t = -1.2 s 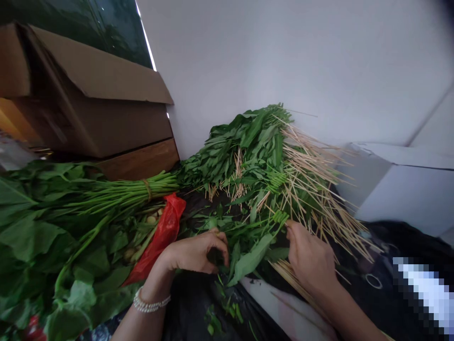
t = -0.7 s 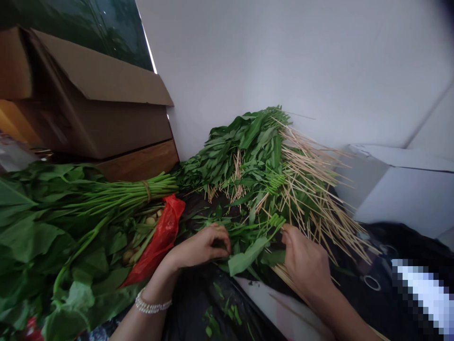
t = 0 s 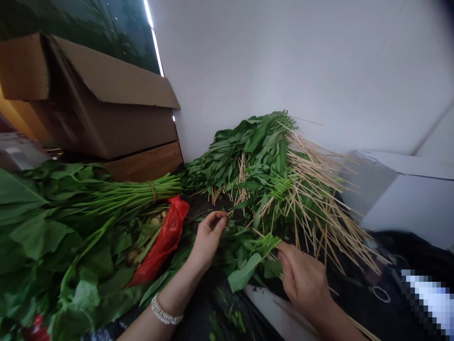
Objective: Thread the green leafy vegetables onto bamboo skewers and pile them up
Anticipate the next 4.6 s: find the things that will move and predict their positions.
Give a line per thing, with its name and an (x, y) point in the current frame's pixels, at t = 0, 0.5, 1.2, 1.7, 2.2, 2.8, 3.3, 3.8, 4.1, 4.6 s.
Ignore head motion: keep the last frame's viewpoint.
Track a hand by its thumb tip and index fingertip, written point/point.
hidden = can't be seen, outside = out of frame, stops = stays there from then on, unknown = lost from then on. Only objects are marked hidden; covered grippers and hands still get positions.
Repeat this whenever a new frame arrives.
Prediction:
bamboo skewer threaded with leafy greens: (262, 248) (253, 248) (253, 248) (253, 249) (253, 249) (251, 250) (259, 248) (254, 259) (244, 269) (243, 266)
small green leafy sprig: (226, 227) (233, 243) (234, 243) (233, 243) (234, 244) (240, 248) hidden hidden hidden hidden
left hand: (228, 219)/(228, 217) (244, 231)/(243, 227) (243, 231)/(241, 227) (242, 230)/(241, 226) (243, 231)/(242, 228) (250, 240)/(247, 238) (228, 216)/(233, 220) (240, 250)/(243, 237) (219, 226)/(229, 218) (212, 224)/(218, 205)
right hand: (283, 258)/(272, 247) (275, 256)/(264, 246) (275, 255)/(264, 247) (276, 256)/(264, 247) (274, 256)/(263, 247) (271, 258)/(261, 250) (280, 255)/(272, 254) (274, 264)/(271, 274) (265, 273)/(264, 284) (264, 271)/(263, 282)

